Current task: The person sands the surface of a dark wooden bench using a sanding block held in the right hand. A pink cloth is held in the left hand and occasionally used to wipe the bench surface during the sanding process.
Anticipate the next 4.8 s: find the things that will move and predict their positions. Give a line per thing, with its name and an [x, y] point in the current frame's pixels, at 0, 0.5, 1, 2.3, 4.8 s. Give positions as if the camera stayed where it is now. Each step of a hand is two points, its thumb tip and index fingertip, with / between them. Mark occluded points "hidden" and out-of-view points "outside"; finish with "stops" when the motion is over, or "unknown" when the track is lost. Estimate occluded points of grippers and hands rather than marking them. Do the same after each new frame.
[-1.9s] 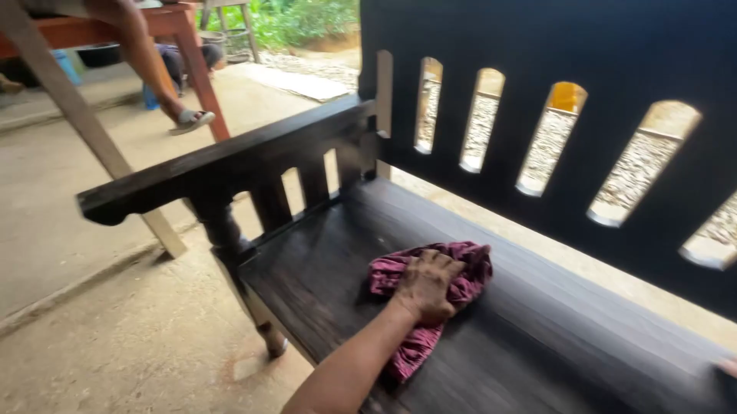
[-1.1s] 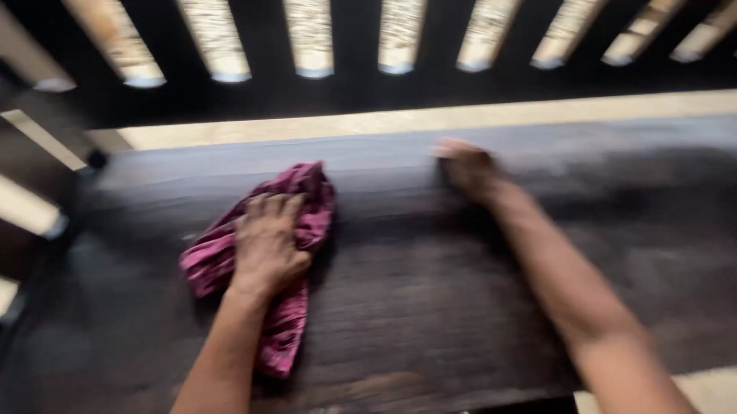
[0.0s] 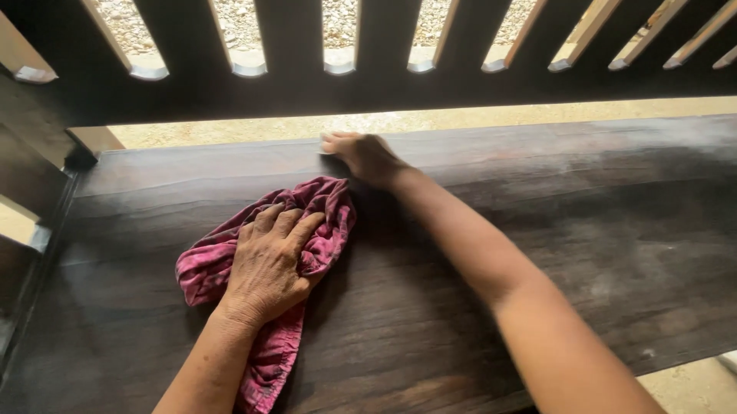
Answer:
pink cloth: [274, 267] [279, 269] [273, 267] [218, 201] hidden
sanding block (folded sandpaper): [329, 151] [347, 151] [345, 147] [549, 148] [546, 157]
left hand: [307, 271]/[319, 213] [313, 272]/[322, 213] [309, 270]/[318, 212] [251, 213]/[227, 184] unknown
right hand: [343, 151]/[330, 143] [354, 145]/[341, 137] [345, 147]/[333, 149] [538, 156]/[535, 155] [565, 160]/[555, 151]

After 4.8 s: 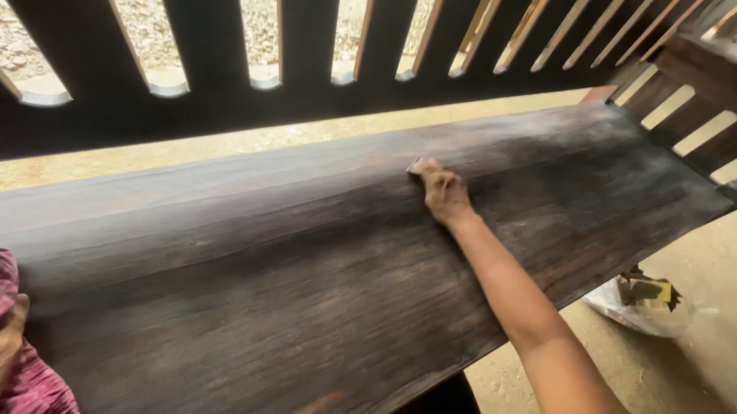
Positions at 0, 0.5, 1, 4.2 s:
pink cloth: hidden hidden [5, 335] outside
sanding block (folded sandpaper): [419, 169] [451, 164] [444, 167] [444, 170]
right hand: [434, 171]/[426, 164] [446, 167]/[440, 161] [444, 171]/[440, 168] [440, 167]/[434, 164]

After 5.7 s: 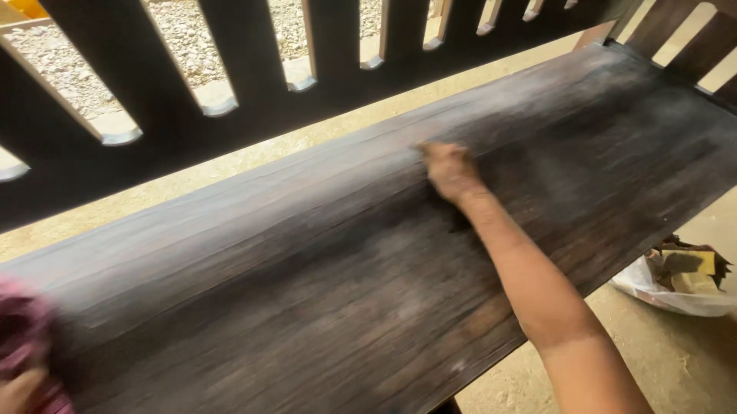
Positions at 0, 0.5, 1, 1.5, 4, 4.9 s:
pink cloth: hidden [425, 185] [202, 228] [477, 294] [38, 405] [120, 333]
sanding block (folded sandpaper): [426, 151] [477, 107] [492, 106] [493, 66] [427, 154] [284, 221]
right hand: [421, 152]/[415, 152] [481, 110]/[479, 98] [492, 110]/[491, 99] [505, 79]/[498, 59] [425, 168]/[409, 159] [301, 220]/[274, 216]

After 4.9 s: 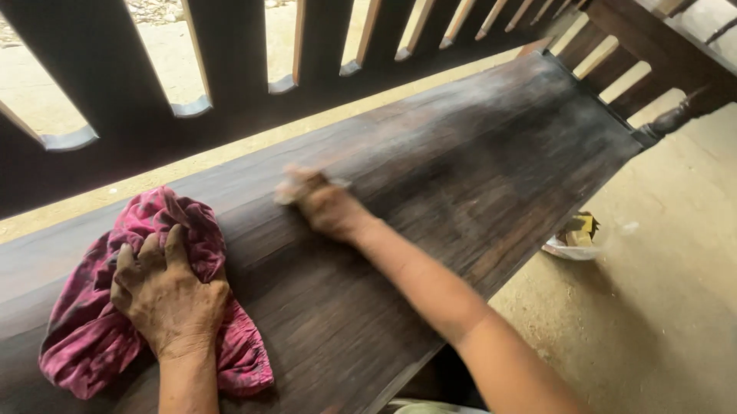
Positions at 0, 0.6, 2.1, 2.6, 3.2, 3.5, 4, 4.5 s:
pink cloth: [155, 293] [183, 261] [328, 241] [329, 234] [328, 237] [331, 237] [340, 232] [316, 242]
sanding block (folded sandpaper): [302, 190] [349, 173] [397, 147] [379, 149] [386, 154] [364, 161] [410, 150] [412, 133]
left hand: [209, 271]/[179, 237] [210, 282]/[173, 251] [316, 211]/[281, 200] [318, 208]/[284, 195] [319, 209]/[283, 194] [316, 205]/[282, 191] [338, 221]/[319, 183] [323, 227]/[301, 187]
right hand: [318, 189]/[293, 185] [367, 169]/[347, 170] [403, 150]/[383, 149] [394, 148]/[373, 149] [399, 149]/[377, 149] [386, 155]/[359, 155] [419, 147]/[399, 143] [414, 143]/[396, 139]

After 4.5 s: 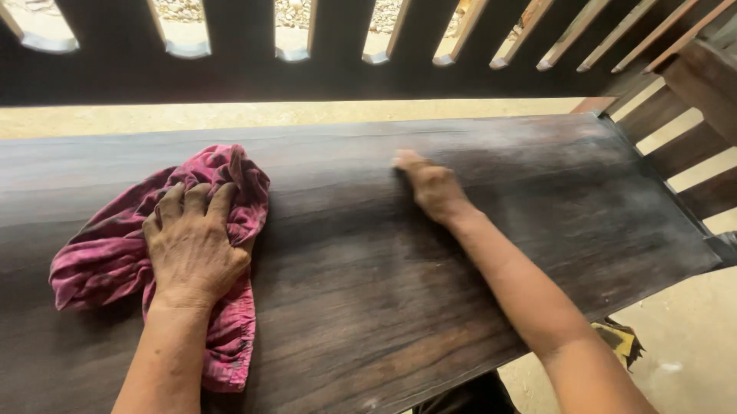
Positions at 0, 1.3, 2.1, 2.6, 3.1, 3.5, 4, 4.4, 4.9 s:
pink cloth: [184, 253] [188, 248] [233, 258] [233, 258] [223, 262] [217, 248] [222, 252] [219, 256] [223, 250]
sanding block (folded sandpaper): [405, 163] [422, 164] [409, 192] [408, 234] [415, 188] [462, 170] [365, 179] [387, 171] [448, 169]
left hand: [242, 239]/[227, 186] [231, 220]/[189, 185] [402, 228]/[395, 216] [375, 227]/[382, 215] [255, 208]/[179, 190] [260, 205]/[189, 185] [266, 205]/[199, 180] stops
right hand: [405, 174]/[386, 165] [419, 166]/[403, 162] [438, 166]/[402, 167] [407, 192]/[386, 205] [389, 181]/[385, 182] [439, 186]/[417, 180] [379, 176]/[360, 173] [381, 182]/[365, 176] [428, 187]/[409, 176]

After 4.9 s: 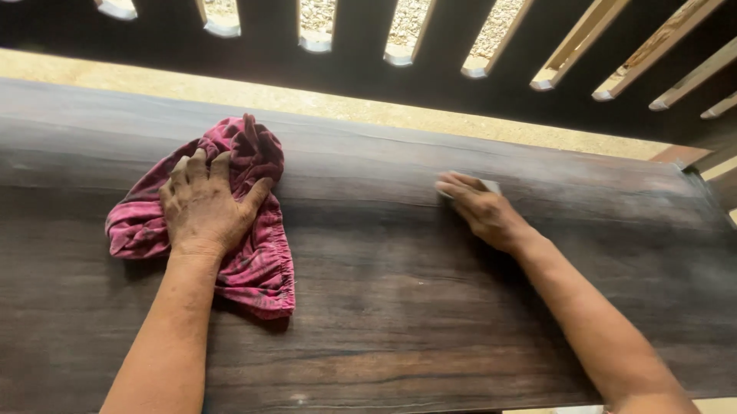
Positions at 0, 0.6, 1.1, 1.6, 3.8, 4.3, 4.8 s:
pink cloth: [213, 216] [214, 205] [387, 186] [456, 202] hidden hidden hidden
sanding block (folded sandpaper): [472, 189] [405, 179] [613, 220] [602, 211] [399, 163] [506, 152] [539, 154]
left hand: [270, 184]/[223, 151] [260, 175]/[223, 147] [391, 158]/[359, 141] [466, 189]/[437, 156] unknown
right hand: [446, 203]/[428, 188] [407, 187]/[388, 174] [597, 217]/[593, 201] [598, 217]/[596, 198] [419, 165]/[403, 155] [519, 150]/[506, 143] [534, 152]/[517, 145]

